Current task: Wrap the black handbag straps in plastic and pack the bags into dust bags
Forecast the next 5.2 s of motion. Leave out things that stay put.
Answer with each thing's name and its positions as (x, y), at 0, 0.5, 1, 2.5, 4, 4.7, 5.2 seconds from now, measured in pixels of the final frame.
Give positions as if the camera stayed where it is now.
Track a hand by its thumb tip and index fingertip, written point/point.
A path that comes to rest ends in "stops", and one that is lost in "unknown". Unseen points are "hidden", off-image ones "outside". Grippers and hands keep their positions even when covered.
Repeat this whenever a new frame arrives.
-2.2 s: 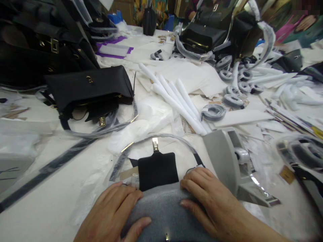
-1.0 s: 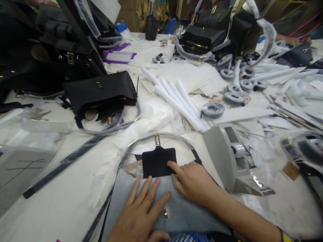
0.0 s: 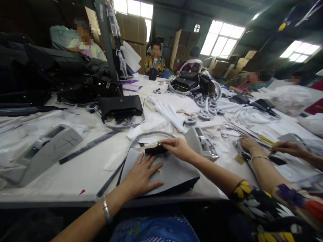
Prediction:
black handbag with gold clasp: (157, 168) (158, 174) (156, 172) hidden (156, 173) (155, 176) (159, 165)
thin translucent wrapping sheet: (159, 173) (156, 178) (154, 176) hidden (152, 175) (147, 175) hidden
white rectangular foam pad: (209, 123) (209, 123) (209, 123) hidden (166, 142) (158, 178) (167, 172)
left hand: (162, 184)/(163, 164) (158, 184)/(160, 173) (159, 187)/(163, 186) unknown
right hand: (162, 145)/(157, 142) (166, 174)/(158, 171) (161, 175)/(160, 176) (206, 128)/(204, 124) (180, 152)/(173, 138) (161, 191)/(156, 173) (158, 189)/(160, 177)

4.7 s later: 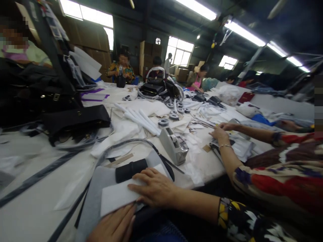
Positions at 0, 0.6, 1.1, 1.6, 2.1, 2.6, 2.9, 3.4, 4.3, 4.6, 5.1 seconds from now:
black handbag with gold clasp: (129, 190) (133, 175) (131, 178) (129, 182) (129, 182) (133, 176) (133, 172) (112, 150) (113, 150) (115, 151) (115, 151)
thin translucent wrapping sheet: (119, 192) hidden hidden (116, 184) (112, 183) (108, 181) (107, 176) (92, 146) (92, 151) (95, 150) (96, 150)
white rectangular foam pad: (131, 191) (141, 180) (137, 183) (133, 186) (128, 186) (121, 179) (122, 173) (96, 145) (97, 147) (100, 147) (100, 147)
clear plastic strip: (194, 175) (194, 175) (194, 175) (194, 175) (194, 175) (191, 183) (186, 195) (157, 183) (147, 161) stops
right hand: (137, 204)/(130, 186) (135, 203)/(137, 188) (157, 199)/(157, 202) (161, 201)/(158, 202) (196, 181)/(200, 170) (196, 185)/(194, 179) (178, 222)/(173, 208) (140, 159)/(139, 156) (157, 170)/(156, 172) (153, 172)/(155, 169) (153, 170)/(155, 167)

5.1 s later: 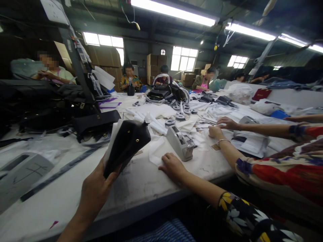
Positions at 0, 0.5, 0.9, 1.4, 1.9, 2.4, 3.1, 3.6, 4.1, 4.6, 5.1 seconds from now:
black handbag with gold clasp: (126, 145) (129, 149) (132, 152) (140, 172) (135, 172) stops
thin translucent wrapping sheet: (111, 143) (113, 150) (108, 163) (126, 173) (125, 174) (125, 174) (125, 174) (123, 173) (123, 171) (127, 175) (127, 175)
white rectangular foam pad: (114, 140) (118, 143) (119, 149) (137, 172) (136, 176) (136, 176) (136, 176) (137, 172) (134, 172) (136, 175) (136, 175)
clear plastic strip: (156, 156) (148, 175) (140, 192) (141, 199) (142, 208) (142, 208) (142, 208) (142, 208) (142, 208) (142, 208) (156, 158)
white rolled tube: hidden hidden hidden hidden hidden (148, 120) (147, 114) (142, 207) hidden hidden hidden
left hand: (115, 164)/(109, 153) (118, 168)/(112, 153) (116, 172)/(112, 153) (129, 184)/(142, 171) (133, 188)/(145, 176) (131, 187)/(145, 176) (141, 193)/(145, 171) (136, 184)/(143, 170) (136, 188)/(148, 170) (134, 187)/(151, 174) (141, 187)/(156, 174)
right hand: (161, 165)/(162, 163) (157, 172)/(162, 187) (158, 145)/(161, 139) (160, 133)/(158, 132) (160, 185)/(152, 175) (153, 135)/(152, 134) (160, 125)/(158, 126) (182, 185)/(172, 181) (152, 186)/(147, 184) (161, 183)/(157, 178) (156, 150)/(155, 151)

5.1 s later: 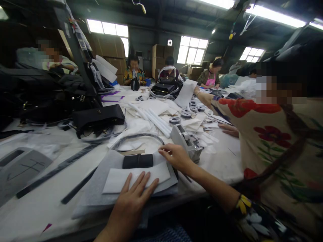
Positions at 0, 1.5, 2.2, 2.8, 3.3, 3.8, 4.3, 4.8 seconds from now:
clear plastic strip: (159, 160) (160, 178) (156, 187) (169, 223) (166, 212) (163, 186) (162, 188) (161, 189)
right hand: (159, 152)/(159, 153) (164, 196)/(151, 191) (147, 216)/(140, 216) outside (167, 209)/(163, 194) (171, 144)/(169, 145) (180, 173)/(176, 172) (174, 224)/(165, 224)

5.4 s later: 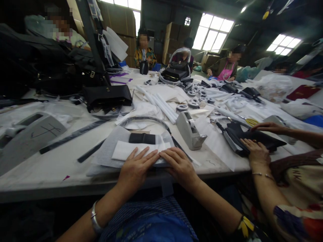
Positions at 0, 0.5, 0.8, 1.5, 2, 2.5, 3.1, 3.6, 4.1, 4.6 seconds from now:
clear plastic strip: (163, 158) (166, 162) (164, 170) (160, 174) (163, 166) (161, 152) (162, 150) (164, 152) stops
left hand: (146, 165)/(160, 154) (157, 166)/(161, 155) (156, 166)/(161, 156) (157, 164)/(161, 156) (156, 164)/(161, 157) (154, 165)/(158, 157) (152, 167)/(162, 158) stops
right hand: (163, 166)/(160, 153) (165, 171)/(163, 157) (177, 191)/(169, 185) (162, 200)/(154, 197) (167, 177)/(156, 177) (159, 153)/(159, 154) (157, 149)/(160, 143) (197, 124)/(197, 129) unknown

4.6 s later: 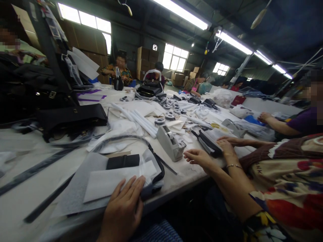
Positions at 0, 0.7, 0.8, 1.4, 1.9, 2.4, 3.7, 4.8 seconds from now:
clear plastic strip: (148, 172) (143, 172) (142, 171) (142, 178) (143, 179) (145, 180) (145, 175) (145, 177)
left hand: (136, 197)/(145, 178) (137, 196)/(147, 179) (136, 196)/(146, 178) (135, 198)/(145, 177) (133, 195)/(143, 176) (137, 198)/(146, 181) (134, 199)/(146, 183) (92, 202)/(114, 183)
right hand: (183, 152)/(184, 156) (151, 178)/(152, 178) (148, 179)/(150, 178) (145, 181)/(143, 178) (145, 183)/(144, 177) (142, 180)/(144, 174) (140, 162)/(133, 153) (136, 217)/(130, 213)

